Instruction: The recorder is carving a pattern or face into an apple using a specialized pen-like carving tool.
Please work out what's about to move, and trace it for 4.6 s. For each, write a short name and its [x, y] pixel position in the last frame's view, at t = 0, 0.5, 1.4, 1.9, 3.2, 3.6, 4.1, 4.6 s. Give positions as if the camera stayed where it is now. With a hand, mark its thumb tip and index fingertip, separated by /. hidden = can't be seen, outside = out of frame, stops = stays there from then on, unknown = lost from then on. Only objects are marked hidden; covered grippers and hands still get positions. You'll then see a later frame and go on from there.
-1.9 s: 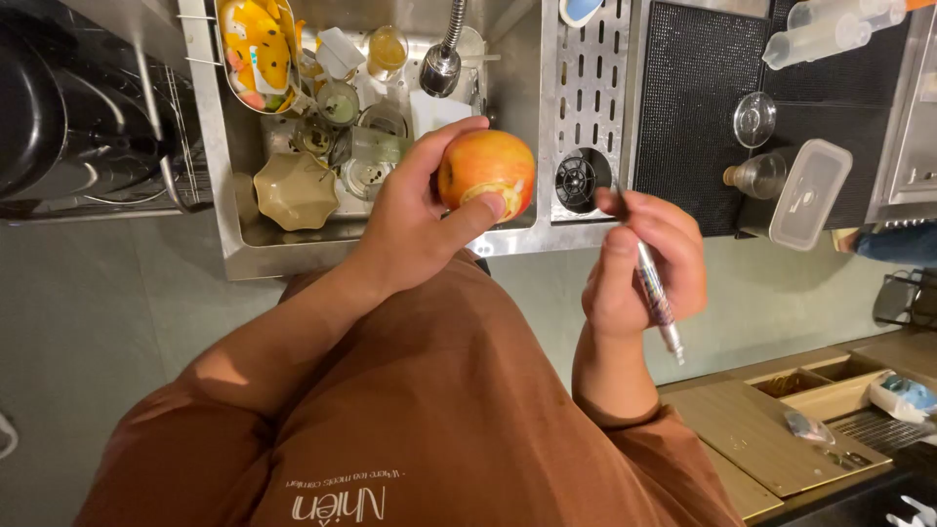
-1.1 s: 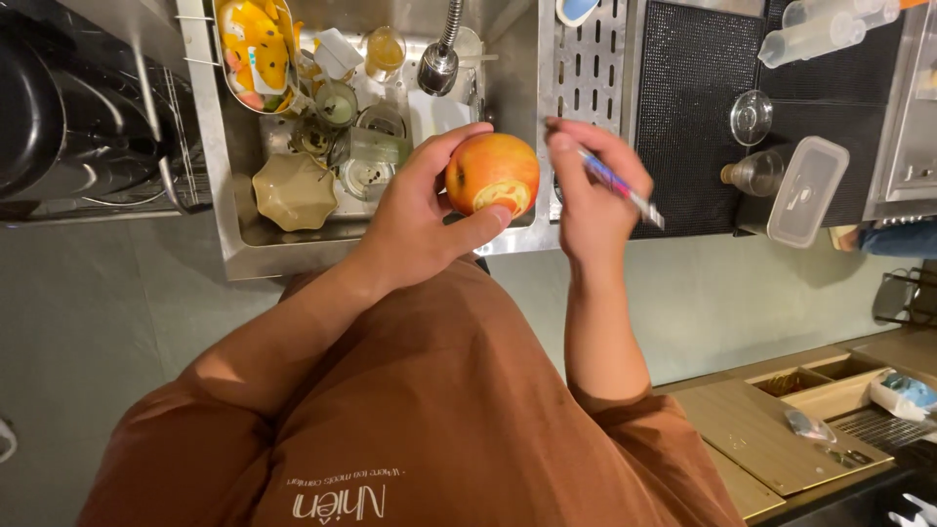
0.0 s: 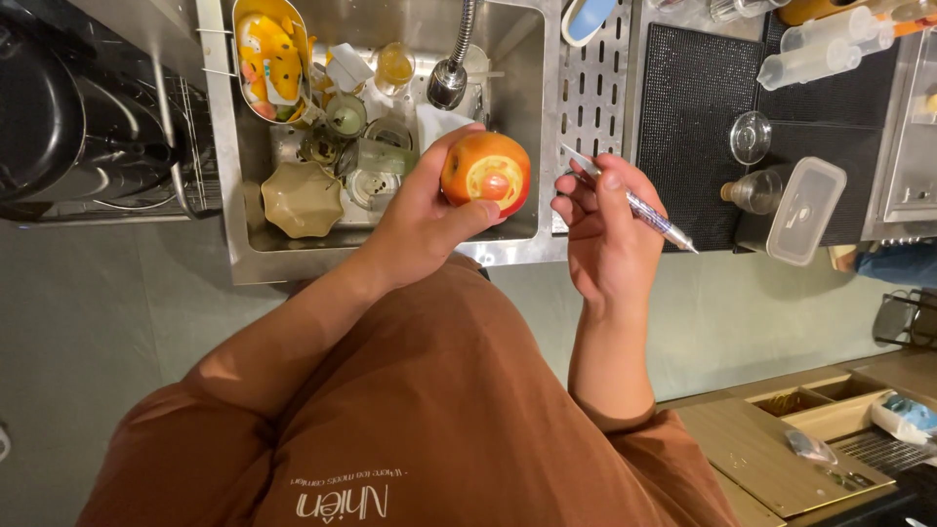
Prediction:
red-orange apple: [486, 174] [490, 184] [534, 196] [473, 185] [466, 192] stops
iridescent pen-like carving knife: [632, 202] [615, 265] [691, 240] [616, 267] [605, 252] [602, 253] [601, 251] [592, 255]
left hand: [491, 209]/[483, 131] [497, 213]/[489, 132] [541, 228]/[539, 149] [483, 222]/[468, 136] [476, 229]/[477, 147] stops
right hand: [614, 177]/[603, 161] [546, 227]/[562, 214] [650, 217]/[650, 196] [536, 235]/[550, 223] [513, 231]/[514, 217] [508, 229]/[509, 214] stops

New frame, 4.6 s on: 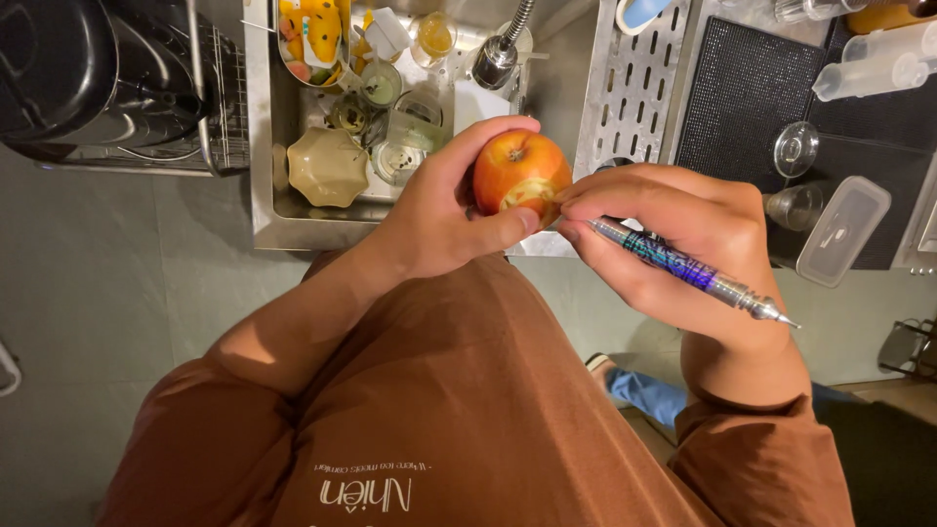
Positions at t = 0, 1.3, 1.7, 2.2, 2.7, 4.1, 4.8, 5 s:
red-orange apple: [523, 177] [530, 176] [531, 177] [531, 174] [533, 173] [542, 182] stops
iridescent pen-like carving knife: [674, 263] [672, 282] [669, 287] [654, 292] [667, 292] [676, 301] [676, 294] [684, 295]
left hand: [530, 220]/[536, 131] [536, 219]/[533, 124] [537, 219]/[534, 124] [539, 221]/[532, 125] [538, 216]/[532, 121] [549, 228]/[547, 125] stops
right hand: [573, 228]/[577, 209] [584, 224]/[592, 213] [580, 225]/[592, 212] [579, 225]/[590, 212] [584, 225]/[602, 215] [579, 249]/[600, 237] [581, 244]/[599, 236] [587, 245]/[605, 236]

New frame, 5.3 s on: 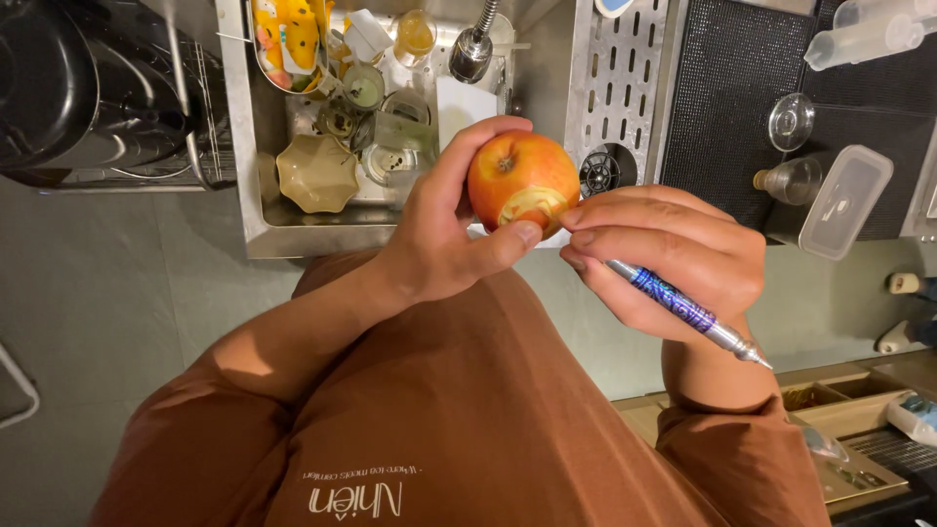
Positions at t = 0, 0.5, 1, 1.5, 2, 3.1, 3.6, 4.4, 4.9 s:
iridescent pen-like carving knife: [663, 293] [663, 292] [632, 297] [648, 293] [650, 288] [646, 300] [667, 266] [653, 278] [640, 296]
left hand: [530, 230]/[522, 128] [523, 233]/[516, 125] [521, 229]/[518, 130] [529, 234]/[512, 123] [534, 238]/[518, 122] [522, 245]/[519, 127] [539, 249]/[521, 123] [533, 242]/[520, 125] [534, 242]/[517, 124]
right hand: [571, 242]/[587, 233] [573, 239]/[591, 230] [561, 243]/[589, 243] [560, 249]/[585, 242] [565, 246]/[587, 237] [569, 256]/[596, 253] [586, 254]/[608, 239] [573, 250]/[602, 239] [567, 243]/[591, 239]

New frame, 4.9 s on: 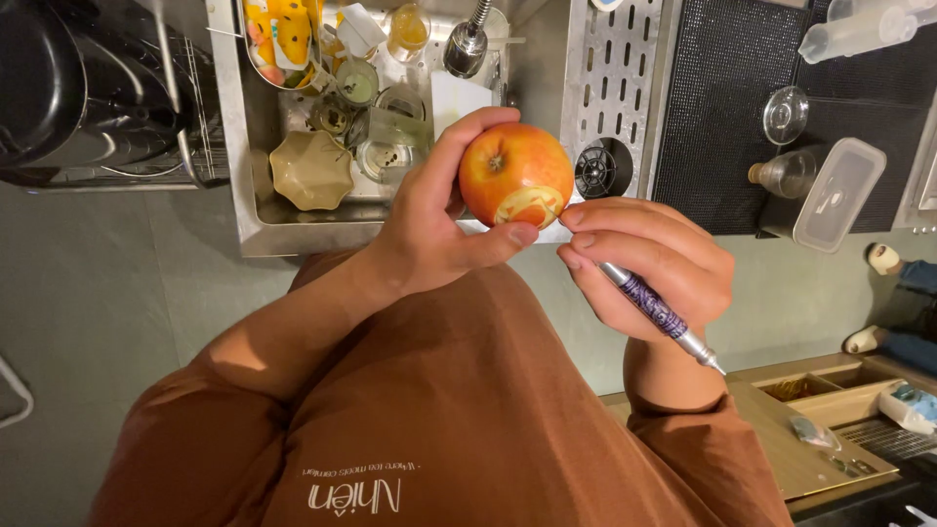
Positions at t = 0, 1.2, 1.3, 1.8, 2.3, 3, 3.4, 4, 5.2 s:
red-orange apple: [515, 177] [516, 180] [516, 180] [514, 178] [516, 179] [512, 166] [512, 169] [508, 160] [517, 180]
iridescent pen-like carving knife: [637, 291] [650, 280] [655, 275] [656, 237] [652, 246] [680, 236] [623, 245] [657, 200] [660, 276]
left hand: [530, 238]/[512, 117] [527, 237]/[512, 121] [528, 237]/[513, 122] [529, 236]/[510, 119] [534, 243]/[512, 119] [537, 229]/[501, 112] [534, 238]/[501, 116] [521, 222]/[492, 106] [524, 235]/[524, 124]
right hand: [563, 239]/[587, 234] [566, 241]/[593, 234] [568, 240]/[592, 229] [587, 238]/[602, 218] [582, 242]/[599, 224] [659, 200]/[662, 164] [545, 204]/[579, 203] [635, 160]/[634, 151] [577, 253]/[600, 232]

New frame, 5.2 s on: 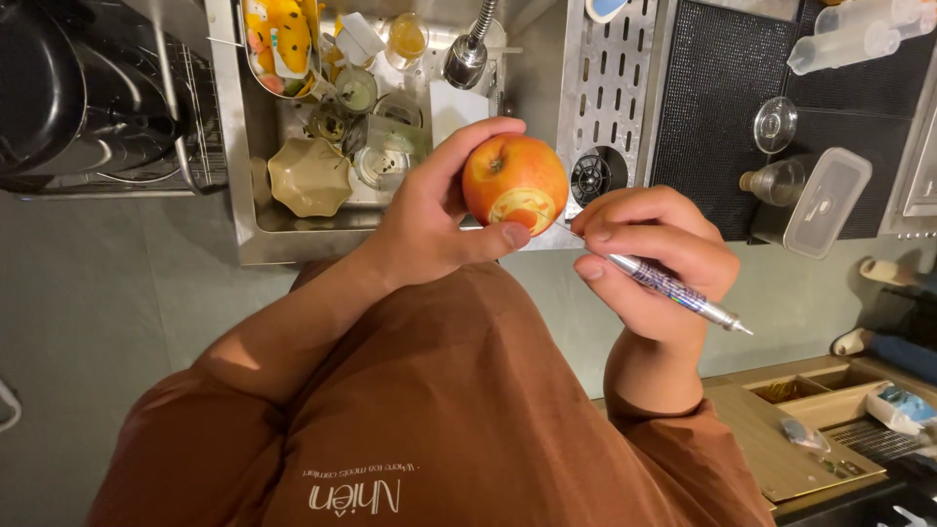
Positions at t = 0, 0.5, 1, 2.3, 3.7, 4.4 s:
iridescent pen-like carving knife: [656, 278] [648, 275] [643, 274] [652, 265] [656, 253] [658, 233]
right hand: [574, 256]/[597, 235] [563, 251]/[582, 231] [559, 248]/[577, 231] [571, 241]/[588, 227] [574, 234]/[586, 218] [588, 231]/[592, 213]

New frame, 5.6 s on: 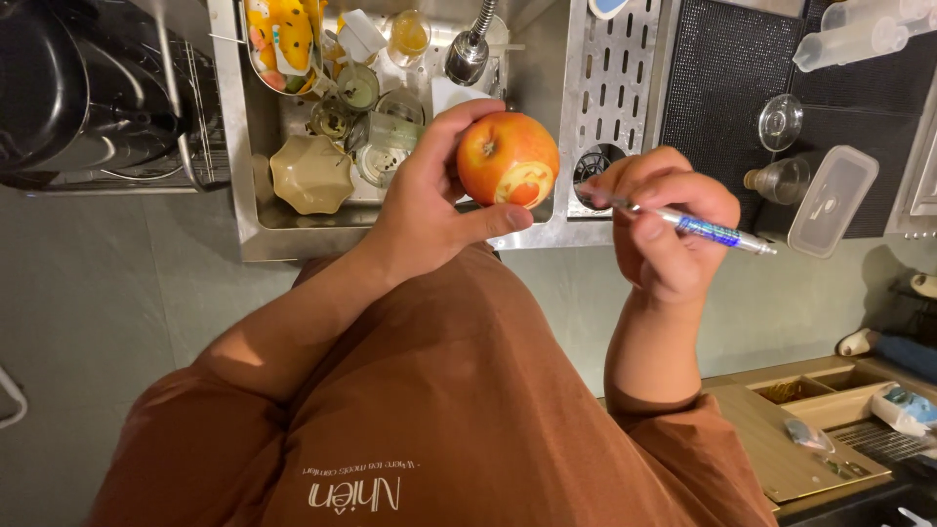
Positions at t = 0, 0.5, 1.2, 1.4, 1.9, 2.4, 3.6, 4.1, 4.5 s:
iridescent pen-like carving knife: [682, 221] [600, 231] [611, 187] [637, 184] [686, 189] [666, 274] [620, 275] [621, 283] [613, 281]
left hand: [523, 222]/[497, 108] [528, 226]/[493, 110] [517, 206]/[479, 113] [518, 206]/[490, 95] [514, 199]/[495, 101] [529, 216]/[510, 108] stops
right hand: [646, 222]/[640, 201] [532, 191]/[569, 184] [577, 165]/[602, 171] [585, 170]/[626, 165] [697, 161]/[657, 167] [585, 239]/[609, 221] [550, 229]/[561, 219] stops

